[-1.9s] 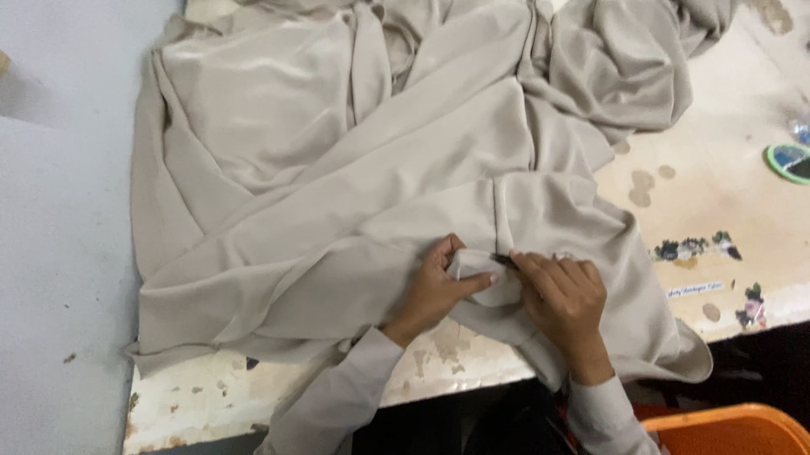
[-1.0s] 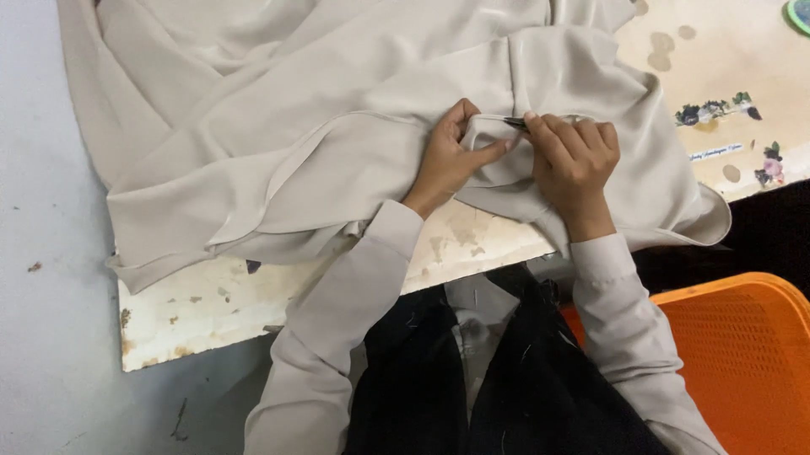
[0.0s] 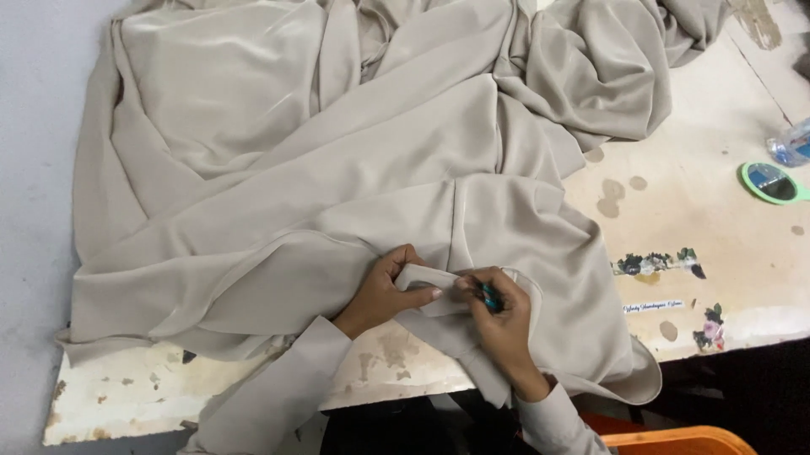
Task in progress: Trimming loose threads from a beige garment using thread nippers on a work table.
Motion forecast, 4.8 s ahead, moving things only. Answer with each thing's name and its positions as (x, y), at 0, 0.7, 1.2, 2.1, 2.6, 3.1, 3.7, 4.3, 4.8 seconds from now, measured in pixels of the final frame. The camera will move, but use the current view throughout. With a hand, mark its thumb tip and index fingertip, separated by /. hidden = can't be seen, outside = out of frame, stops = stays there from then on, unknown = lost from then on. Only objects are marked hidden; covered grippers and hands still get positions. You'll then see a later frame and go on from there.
beige satin garment: (424, 202) (414, 214) (409, 212) (414, 197) (414, 198) (412, 202) (417, 203) stops
black and teal thread nippers: (485, 294) (503, 288) (484, 284) (446, 265) (437, 267) (504, 283) (475, 302) (478, 302) (481, 309)
left hand: (440, 297)/(415, 282) (443, 302)/(415, 291) (439, 289)/(413, 272) (434, 284)/(409, 271) (433, 286)/(409, 275) (431, 302)/(411, 293) (445, 319)/(415, 305) (452, 326)/(421, 312) (455, 332)/(421, 319)
right hand: (462, 289)/(463, 282) (483, 276)/(490, 276) (461, 283)/(475, 263) (455, 265)/(451, 260) (449, 269)/(446, 263) (471, 279)/(474, 278) (473, 307)/(478, 288) (481, 305)/(485, 291) (487, 312)/(491, 296)

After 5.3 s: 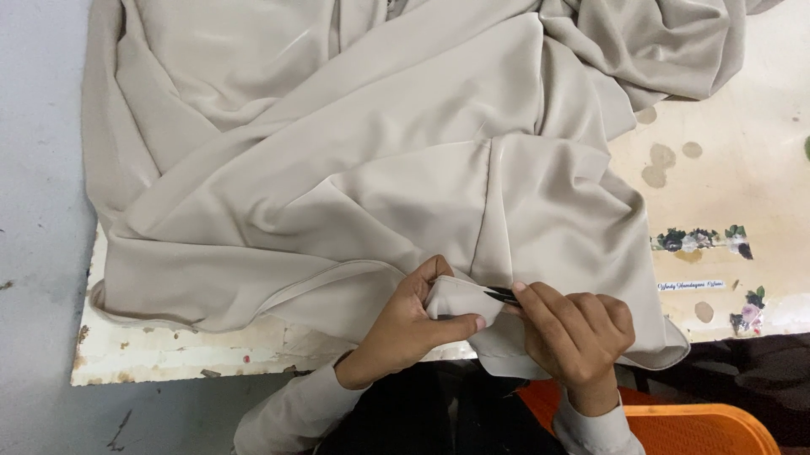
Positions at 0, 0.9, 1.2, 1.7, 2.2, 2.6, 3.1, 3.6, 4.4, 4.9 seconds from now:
beige satin garment: (453, 172) (446, 172) (442, 175) (452, 175) (461, 174) (454, 172) (438, 177) (438, 180) (468, 173) (460, 173)
black and teal thread nippers: (506, 296) (555, 308) (549, 290) (527, 304) (521, 310) (496, 311) (469, 316) (470, 319) (529, 320) (503, 314)
left hand: (485, 320)/(451, 302) (448, 306)/(412, 286) (444, 279)/(410, 290) (464, 287)/(425, 300) (462, 294)/(458, 287) (438, 295)/(457, 278) (409, 302)/(435, 277) (427, 312)/(451, 286) (469, 296)/(468, 256) (449, 302)/(450, 280)
right hand: (513, 302)/(518, 285) (552, 307)/(527, 291) (525, 286)/(536, 269) (520, 299)/(528, 291) (519, 310)/(528, 293) (499, 317)/(508, 298) (472, 322)/(481, 304) (474, 325)/(485, 310) (527, 322)/(539, 304) (506, 320)/(517, 303)

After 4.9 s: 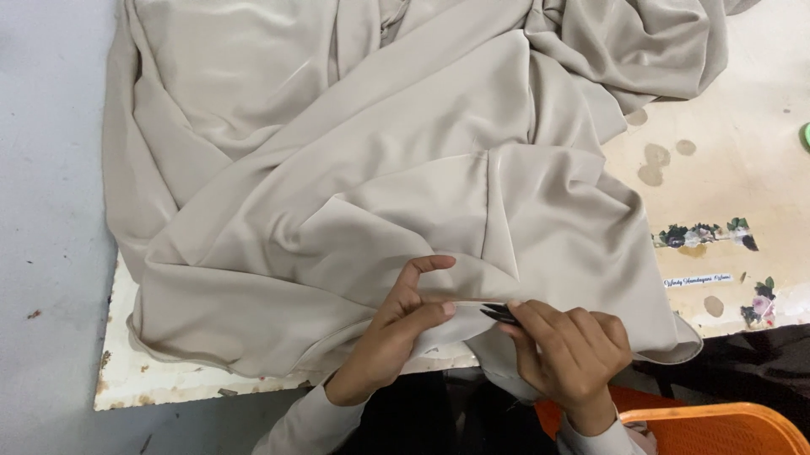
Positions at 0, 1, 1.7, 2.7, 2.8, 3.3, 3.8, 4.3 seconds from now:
beige satin garment: (453, 181) (450, 181) (457, 183) (485, 185) (485, 182) (486, 183) (485, 181) (479, 186)
black and teal thread nippers: (504, 313) (662, 290) (550, 251) hidden hidden (510, 236) (557, 223) (499, 244)
left hand: (451, 305)/(450, 284) (400, 290)/(386, 285) (419, 286)/(420, 267) (370, 272)/(367, 251) (363, 262)/(362, 245) (360, 251)/(357, 243) (358, 251)/(361, 245) (430, 255)/(432, 240)
right hand: (506, 319)/(516, 302) (629, 267)/(626, 264) (503, 249)/(501, 243) outside outside (501, 248)/(485, 232) (518, 243)/(521, 214) (470, 252)/(461, 227)

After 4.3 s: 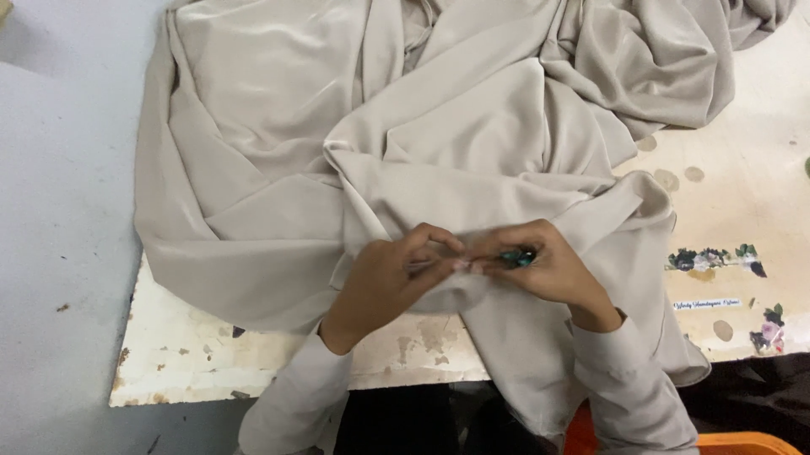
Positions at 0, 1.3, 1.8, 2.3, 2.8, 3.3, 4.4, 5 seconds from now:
beige satin garment: (496, 202) (518, 203) (525, 177) (494, 213) (490, 206) (483, 207) (483, 220) (487, 211)
black and teal thread nippers: (513, 258) (655, 256) outside outside (708, 248) (625, 254) (552, 265) (536, 247)
left hand: (448, 265)/(449, 252) (494, 249)/(499, 226) (274, 16)/(285, 15) (222, 122)/(224, 112) (361, 223)/(363, 218) (398, 278)/(398, 277) (455, 307)/(460, 290) (494, 355)/(491, 336)
right hand: (484, 265)/(477, 240) (572, 252)/(582, 241) (754, 284)/(798, 265) (786, 224)/(779, 246) (676, 233)/(692, 216) (570, 240)/(572, 235) (514, 264)/(513, 244) (510, 247)/(492, 243)

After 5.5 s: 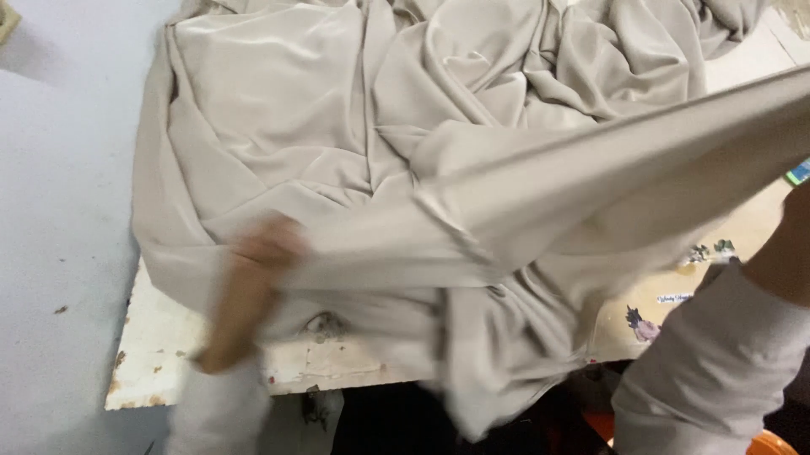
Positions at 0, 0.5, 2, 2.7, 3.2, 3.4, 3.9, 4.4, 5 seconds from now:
beige satin garment: (506, 209) (494, 217) (493, 222) (466, 232) (465, 236) (467, 234) (486, 235) (507, 246) (494, 223)
black and teal thread nippers: hidden hidden (450, 285) (450, 316) (533, 308) (541, 303) (519, 296) (576, 298) (620, 309)
left hand: (346, 210)/(341, 215) (220, 266)/(237, 297) (493, 206)/(505, 179) (419, 253)/(389, 210) (398, 250)/(395, 235) (425, 228)/(420, 229) (487, 221)/(480, 224) (522, 224)/(518, 208) (472, 191)/(478, 182)
right hand: (771, 123)/(789, 90) (727, 201)/(759, 223) (460, 273)/(445, 258) (480, 306)/(433, 268) (502, 306)/(491, 276) (509, 296)/(500, 272) (505, 299)/(500, 279) (550, 284)/(546, 291) (592, 259)/(607, 252)

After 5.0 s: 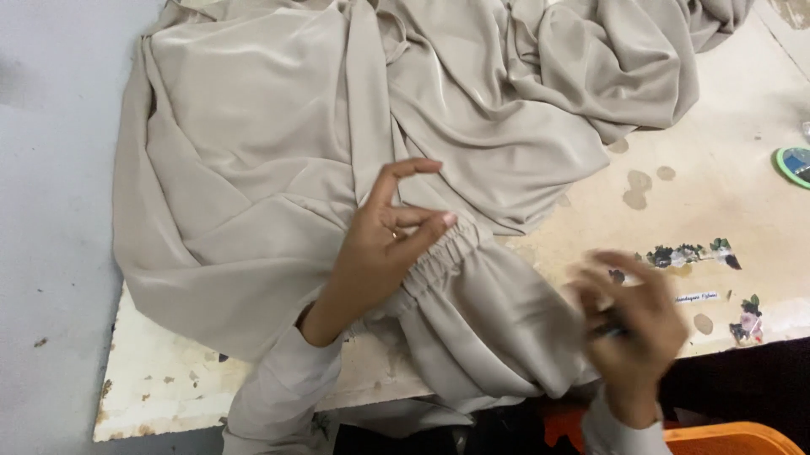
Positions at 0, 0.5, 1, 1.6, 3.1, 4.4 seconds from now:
beige satin garment: (475, 246) (481, 256) (476, 283) (515, 257) (498, 239) (497, 246)
black and teal thread nippers: (610, 326) (557, 311) (610, 279) (695, 261) (553, 287) (572, 283)
left hand: (449, 215)/(456, 203) (481, 239)/(478, 192) (490, 261)/(490, 231) (484, 286)/(487, 281) (500, 255)/(475, 255) (499, 263)/(469, 259)
right hand: (580, 273)/(594, 267) (525, 290)/(510, 299) (565, 261)/(562, 223) (625, 254)/(632, 244) (553, 285)/(556, 276) (560, 288)/(567, 271)

